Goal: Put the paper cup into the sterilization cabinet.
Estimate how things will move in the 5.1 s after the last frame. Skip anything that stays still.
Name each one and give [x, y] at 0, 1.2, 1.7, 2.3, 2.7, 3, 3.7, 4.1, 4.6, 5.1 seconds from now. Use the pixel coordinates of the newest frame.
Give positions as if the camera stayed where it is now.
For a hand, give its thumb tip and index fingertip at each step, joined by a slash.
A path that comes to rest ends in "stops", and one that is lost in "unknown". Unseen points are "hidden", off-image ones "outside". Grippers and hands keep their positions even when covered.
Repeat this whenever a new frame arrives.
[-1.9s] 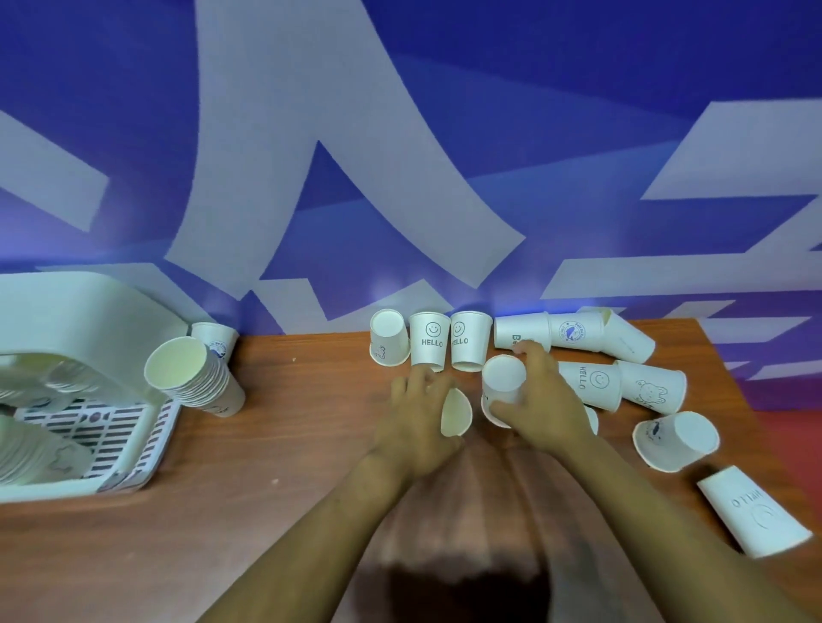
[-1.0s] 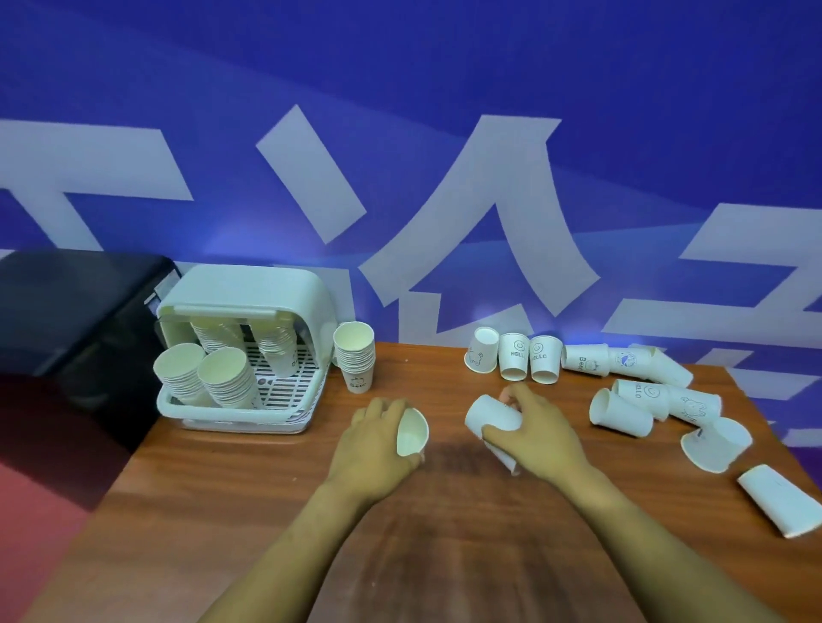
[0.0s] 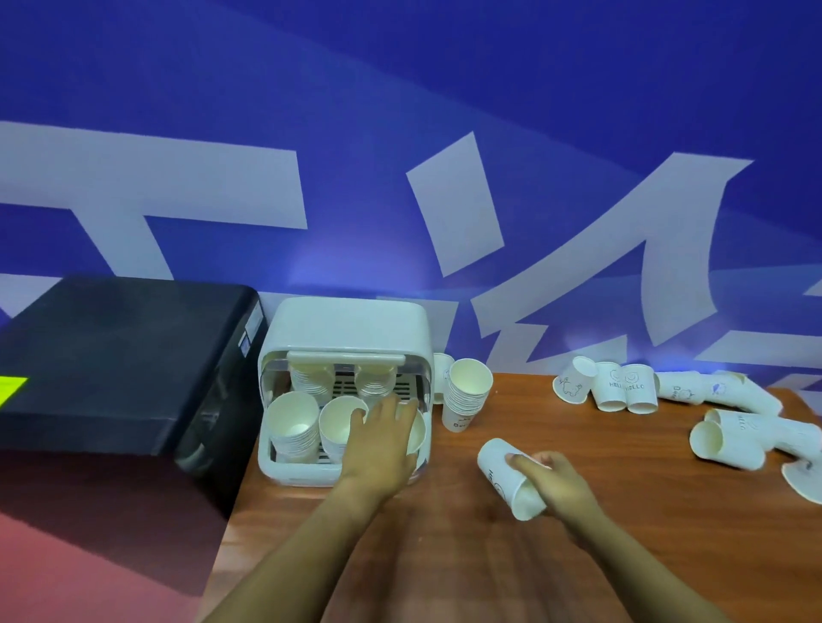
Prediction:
white paper cup with dark print: [511, 479] [397, 422] stops
white paper cup with small logo: [442, 376] [442, 376] [442, 376] [442, 376] [442, 376] [447, 377] [460, 378] [468, 379] [505, 357] [546, 364]
left hand: [412, 445]/[412, 394] [357, 475]/[351, 413] [376, 467]/[373, 415] [477, 478]/[475, 422] [535, 425]/[525, 381] [513, 372]/[492, 341] [467, 366]/[450, 363] [461, 371]/[453, 367] [499, 351]/[497, 349] [542, 361]/[534, 355]
right hand: [508, 457]/[524, 469] [392, 448]/[388, 397] [401, 454]/[413, 397] [528, 488]/[530, 462] [568, 442]/[560, 417] [533, 397]/[525, 371] [551, 370]/[543, 352] [570, 373]/[567, 349] [580, 390]/[568, 352] [590, 381]/[604, 370]

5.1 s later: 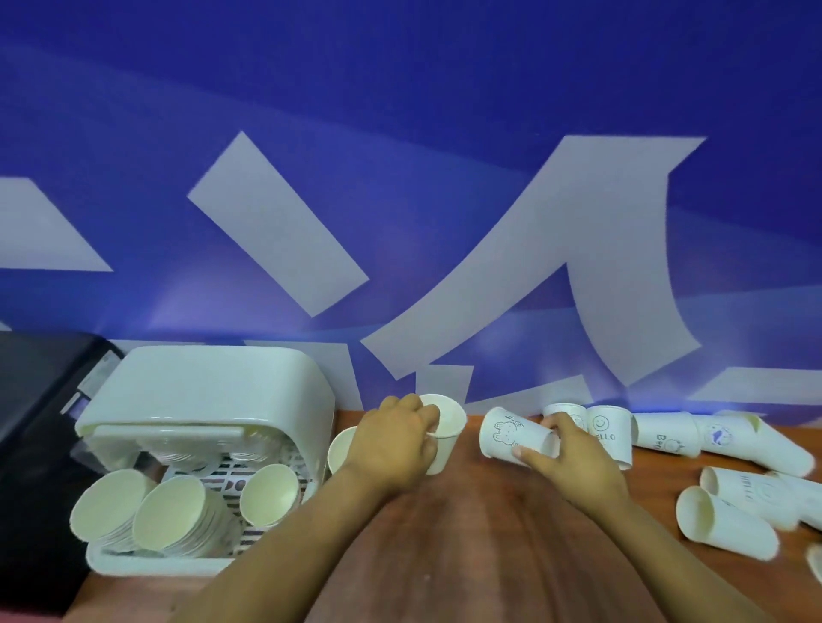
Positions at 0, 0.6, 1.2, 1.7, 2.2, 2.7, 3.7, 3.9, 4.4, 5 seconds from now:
white paper cup with small logo: [441, 433] [275, 595] [190, 515] [241, 518] [226, 509] hidden hidden hidden hidden hidden
paper cup with bunny drawing: [516, 438] [425, 497] [347, 540] [345, 537] [298, 498] [274, 500] [269, 492] stops
HELLO smiley paper cup: [566, 416] [566, 416] [566, 416] [566, 416] [566, 416] [566, 416] [566, 416] [566, 416] [566, 416] [565, 434]
left hand: [434, 429]/[432, 417] [286, 573]/[291, 554] [207, 530]/[210, 530] [229, 530]/[251, 522] [201, 588]/[207, 555] [132, 573]/[151, 536] outside/[448, 600] outside/[554, 577] [592, 479]/[558, 430] [587, 434]/[549, 405]
right hand: [516, 447]/[540, 428] [400, 541]/[417, 490] [293, 609]/[342, 502] [298, 590]/[342, 492] [257, 544]/[287, 460] [241, 545]/[287, 470] outside/[526, 597] [650, 601]/[636, 555] [647, 464]/[652, 428] [597, 449]/[614, 408]

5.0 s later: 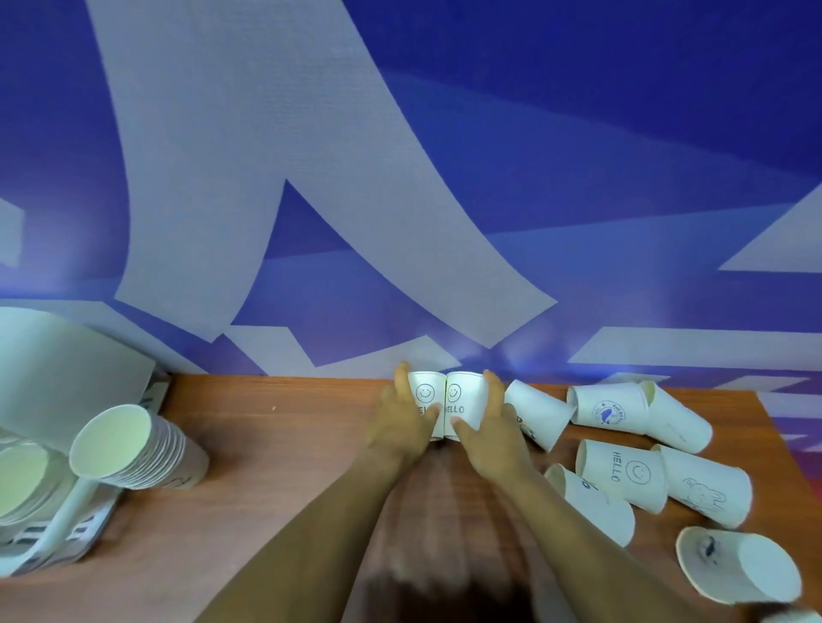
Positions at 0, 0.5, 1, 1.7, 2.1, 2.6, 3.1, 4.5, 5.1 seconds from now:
HELLO smiley paper cup: [426, 402] [367, 519] outside outside outside outside outside hidden hidden
HELLO smiley paper cup: [465, 402] [431, 517] outside outside [83, 602] [99, 598] outside outside outside
left hand: [442, 404]/[411, 368] [395, 546]/[342, 463] outside outside outside outside outside outside outside/[262, 591]
right hand: [454, 420]/[484, 373] [403, 537]/[451, 491] outside/[347, 564] outside/[62, 583] outside/[82, 537] outside/[97, 532] outside outside/[8, 562] outside/[414, 610]

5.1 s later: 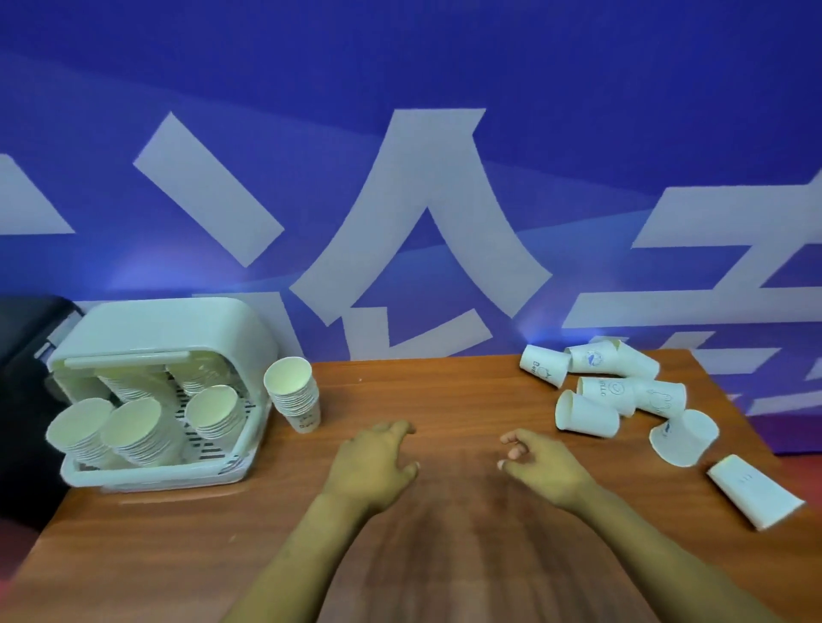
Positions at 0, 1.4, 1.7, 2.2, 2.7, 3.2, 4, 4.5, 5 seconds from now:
paper cup with black lettering: [545, 365] [550, 370] [538, 389] [506, 389] [417, 478] [189, 482] [185, 393] [206, 416] [202, 401]
paper cup with percent sign: [587, 414] [578, 415] [579, 424] [567, 392] [481, 436] [312, 458] [278, 416] [267, 418] [242, 397]
left hand: [422, 460]/[417, 423] [535, 381]/[544, 349] [529, 393]/[530, 362] [517, 419]/[491, 364] [450, 483]/[398, 427] [199, 502]/[196, 433] [205, 403]/[169, 371] [216, 433]/[194, 388] [199, 430]/[189, 367]
right hand: [498, 465]/[498, 444] [589, 435]/[588, 394] [588, 442]/[590, 403] [582, 422]/[588, 384] [494, 457]/[498, 401] [317, 483]/[333, 447] [250, 459]/[284, 375] [244, 461]/[266, 383] [202, 430]/[249, 373]

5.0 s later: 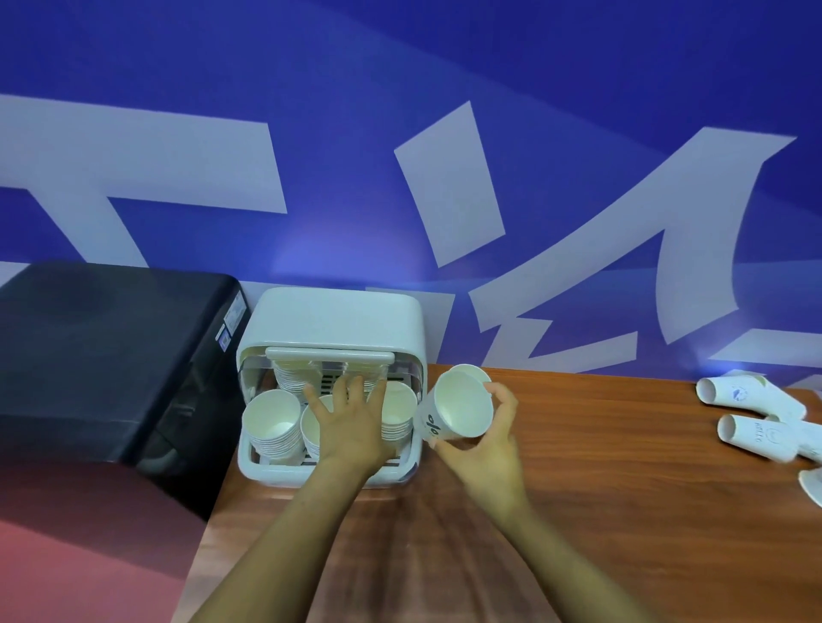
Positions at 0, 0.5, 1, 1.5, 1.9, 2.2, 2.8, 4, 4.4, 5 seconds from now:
paper cup with percent sign: [455, 409] [412, 400] [383, 408] [383, 408] [383, 408] [383, 408] [383, 408] [383, 408] [383, 408] hidden
HELLO smiley paper cup: [758, 437] [758, 437] [758, 437] [758, 437] [758, 437] [758, 437] [758, 437] [718, 479] [642, 490] [400, 415]
paper cup with dark blue print: [813, 484] [813, 484] [813, 484] [813, 484] [813, 484] [813, 484] [821, 486] [769, 468] [710, 489] [535, 479]
left hand: [396, 436]/[380, 368] [368, 434]/[351, 381] [364, 427]/[352, 375] [455, 449]/[445, 399] [644, 481]/[626, 447] [778, 512]/[747, 483] [791, 459]/[769, 416] [758, 505]/[710, 457] [675, 511]/[633, 451] [413, 432]/[394, 369]
right hand: [430, 443]/[480, 388] [387, 428]/[437, 384] [399, 450]/[415, 396] [493, 470]/[491, 440] [671, 489]/[661, 468] [802, 517]/[785, 498] outside [818, 480]/[820, 445] [749, 495]/[745, 459] [543, 486]/[544, 432]

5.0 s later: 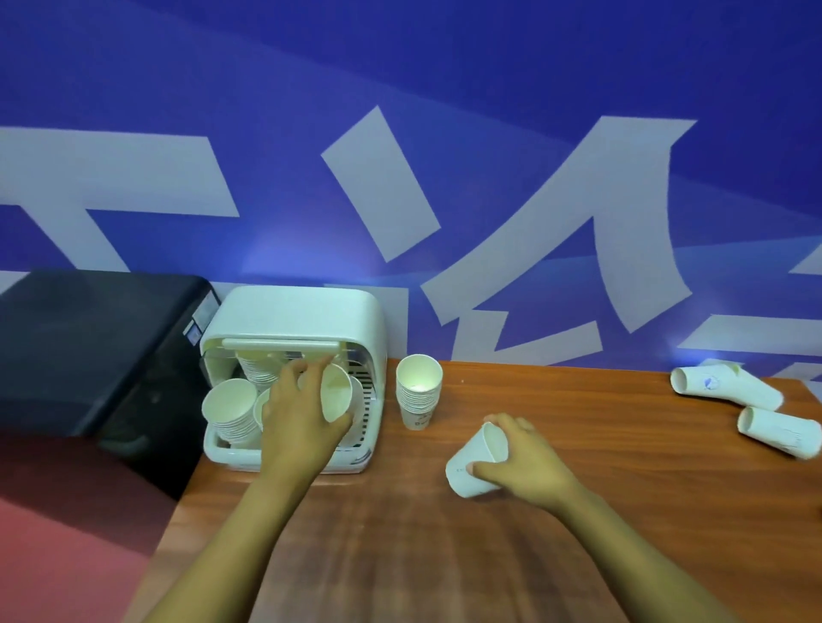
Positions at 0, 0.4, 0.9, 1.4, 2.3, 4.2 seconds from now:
HELLO smiley paper cup: [338, 398] [339, 403] [349, 415] hidden hidden hidden
paper cup with dark blue print: [477, 461] [475, 460] [448, 455] [336, 393] [340, 412] [340, 412]
left hand: [347, 413]/[329, 355] [343, 423]/[340, 377] [363, 445]/[356, 377] [329, 431]/[305, 362] [470, 447]/[466, 399] [780, 444]/[783, 418]
right hand: [471, 464]/[480, 415] [464, 465]/[474, 418] [434, 457]/[445, 413] [322, 402]/[329, 357] [510, 472]/[507, 432] outside

